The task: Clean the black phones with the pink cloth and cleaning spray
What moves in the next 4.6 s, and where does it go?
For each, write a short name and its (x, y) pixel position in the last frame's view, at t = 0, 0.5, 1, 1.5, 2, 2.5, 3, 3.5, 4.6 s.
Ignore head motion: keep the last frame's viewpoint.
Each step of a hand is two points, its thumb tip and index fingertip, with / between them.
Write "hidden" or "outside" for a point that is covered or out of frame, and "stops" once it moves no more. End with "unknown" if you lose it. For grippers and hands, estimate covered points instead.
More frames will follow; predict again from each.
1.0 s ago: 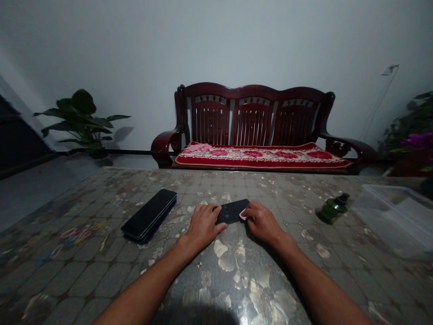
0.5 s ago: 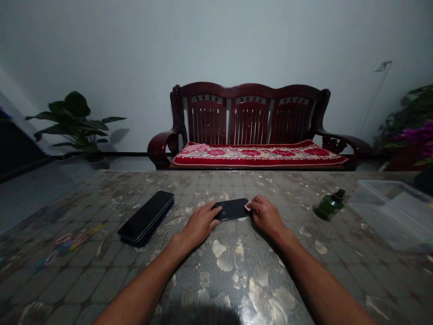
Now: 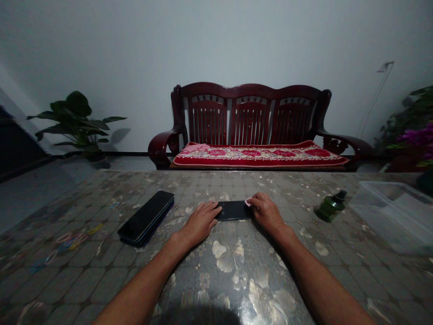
pink cloth: (248, 202) (250, 210) (248, 210) (247, 204) (248, 210) (248, 215) (248, 212) (249, 209) (237, 205)
left hand: (213, 221)/(222, 210) (217, 220)/(222, 210) (217, 220)/(222, 210) (217, 220)/(222, 209) (218, 220)/(223, 210) (218, 220)/(223, 210) (217, 221)/(220, 205) (209, 230)/(216, 215) (223, 230)/(228, 224)
right hand: (255, 205)/(246, 205) (256, 209)/(250, 212) (255, 211)/(248, 213) (255, 207)/(245, 207) (255, 212)/(248, 213) (253, 215)/(248, 218) (254, 213)/(248, 216) (256, 211)/(249, 213) (245, 207)/(237, 209)

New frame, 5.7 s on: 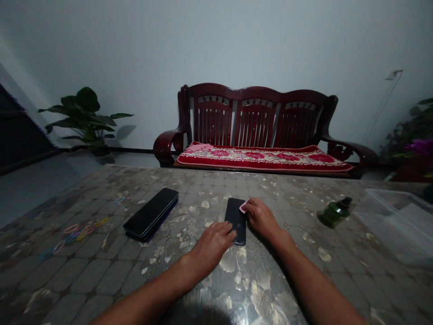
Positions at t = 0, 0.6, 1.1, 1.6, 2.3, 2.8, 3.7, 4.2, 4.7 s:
pink cloth: (243, 207) (240, 214) (238, 216) (235, 218) (234, 216) (232, 222) (233, 227) (234, 234) (240, 223)
left hand: (229, 241)/(235, 237) (234, 242)/(236, 238) (232, 240)/(236, 239) (233, 240)/(235, 241) (234, 237)/(232, 240) (218, 223)/(233, 213) (217, 225)/(233, 213) (218, 226)/(234, 216) (219, 227)/(233, 221)
right hand: (251, 212)/(241, 212) (248, 218)/(238, 218) (246, 219)/(237, 219) (242, 219)/(234, 221) (240, 219)/(232, 220) (240, 224)/(231, 226) (241, 231)/(231, 233) (244, 235)/(232, 239) (249, 227)/(239, 229)

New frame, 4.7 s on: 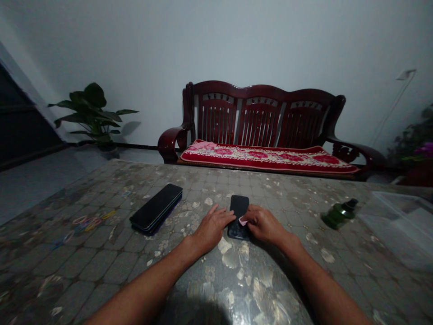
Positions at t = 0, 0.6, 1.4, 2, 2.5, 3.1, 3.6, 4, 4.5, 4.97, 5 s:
black smartphone: (238, 217) (239, 217) (241, 221) (243, 226) (240, 225) (237, 217) (234, 220) stops
pink cloth: (243, 220) (244, 218) (246, 217) (246, 216) (246, 220) (244, 219) (248, 213) stops
left hand: (221, 224)/(236, 218) (224, 226)/(236, 219) (233, 235)/(236, 220) (228, 239)/(246, 208) (230, 236)/(236, 206) (239, 229)/(227, 210) (224, 233)/(226, 214) stops
right hand: (252, 225)/(241, 226) (252, 221)/(243, 222) (254, 220)/(244, 221) (252, 219)/(243, 220) (255, 222)/(244, 223) (254, 221)/(243, 221) (256, 215)/(247, 215) stops

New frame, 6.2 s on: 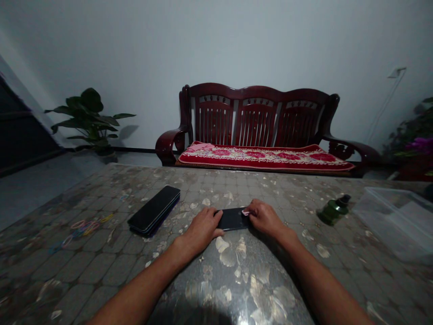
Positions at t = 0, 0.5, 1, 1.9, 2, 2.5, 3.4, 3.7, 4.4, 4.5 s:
black smartphone: (231, 219) (232, 218) (235, 210) (234, 206) (234, 206) (232, 205) stops
pink cloth: (246, 212) (247, 208) (258, 201) (252, 197) (250, 198) (249, 199) (243, 205) (242, 205) (233, 213) (239, 209)
left hand: (221, 234)/(223, 215) (221, 230)/(225, 217) (221, 215)/(222, 212) (224, 212)/(220, 214) stops
right hand: (253, 216)/(244, 216) (252, 210)/(244, 210) (254, 199)/(253, 202) (257, 202)/(249, 198) (255, 203)/(247, 200) (255, 205)/(247, 201) (248, 210)/(241, 208) (249, 210)/(241, 208) (241, 216)/(233, 214) (245, 213)/(237, 211)

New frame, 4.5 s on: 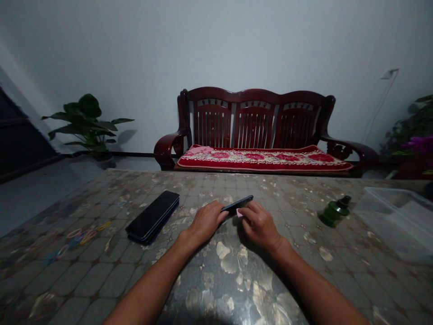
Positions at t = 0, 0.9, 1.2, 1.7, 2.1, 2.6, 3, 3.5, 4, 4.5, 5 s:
black smartphone: (234, 206) (233, 220) (235, 221) stops
left hand: (225, 213)/(224, 214) (224, 242)/(230, 215) (224, 243)/(230, 218) (228, 241)/(232, 229) (229, 243)/(234, 231) (232, 242)/(237, 234) (233, 242)/(237, 234) (234, 243)/(238, 237) (233, 243)/(237, 240) (234, 242)/(236, 243) (233, 242)/(235, 244)
right hand: (246, 217)/(237, 215) (247, 216)/(240, 218) (246, 217)/(241, 219) (246, 217)/(240, 219) (244, 216)/(239, 219) (240, 206)/(238, 207) (240, 207)/(237, 209) (242, 208)/(236, 211) (242, 214)/(234, 217) stops

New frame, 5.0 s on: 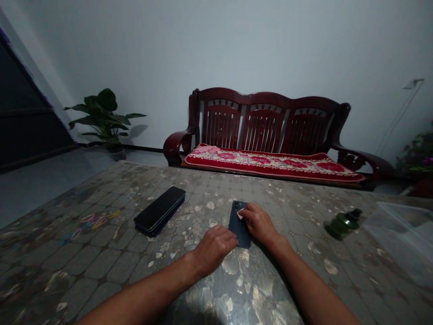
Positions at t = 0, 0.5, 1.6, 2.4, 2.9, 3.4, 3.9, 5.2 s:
pink cloth: (241, 213) (239, 213) (239, 221) (244, 213) (244, 222) (243, 224) (245, 218) (241, 223)
left hand: (236, 243)/(237, 246) (235, 243)/(236, 246) (235, 243)/(234, 246) (233, 241)/(231, 243) (225, 216)/(240, 207) (230, 216)/(249, 214) (225, 224)/(236, 208) (224, 239)/(226, 222)
right hand: (246, 217)/(238, 218) (244, 217)/(236, 219) (246, 227)/(237, 228) (248, 222)/(239, 223) (250, 230)/(241, 232) (250, 233)/(242, 234) (252, 227)/(244, 228) (249, 225)/(242, 225)

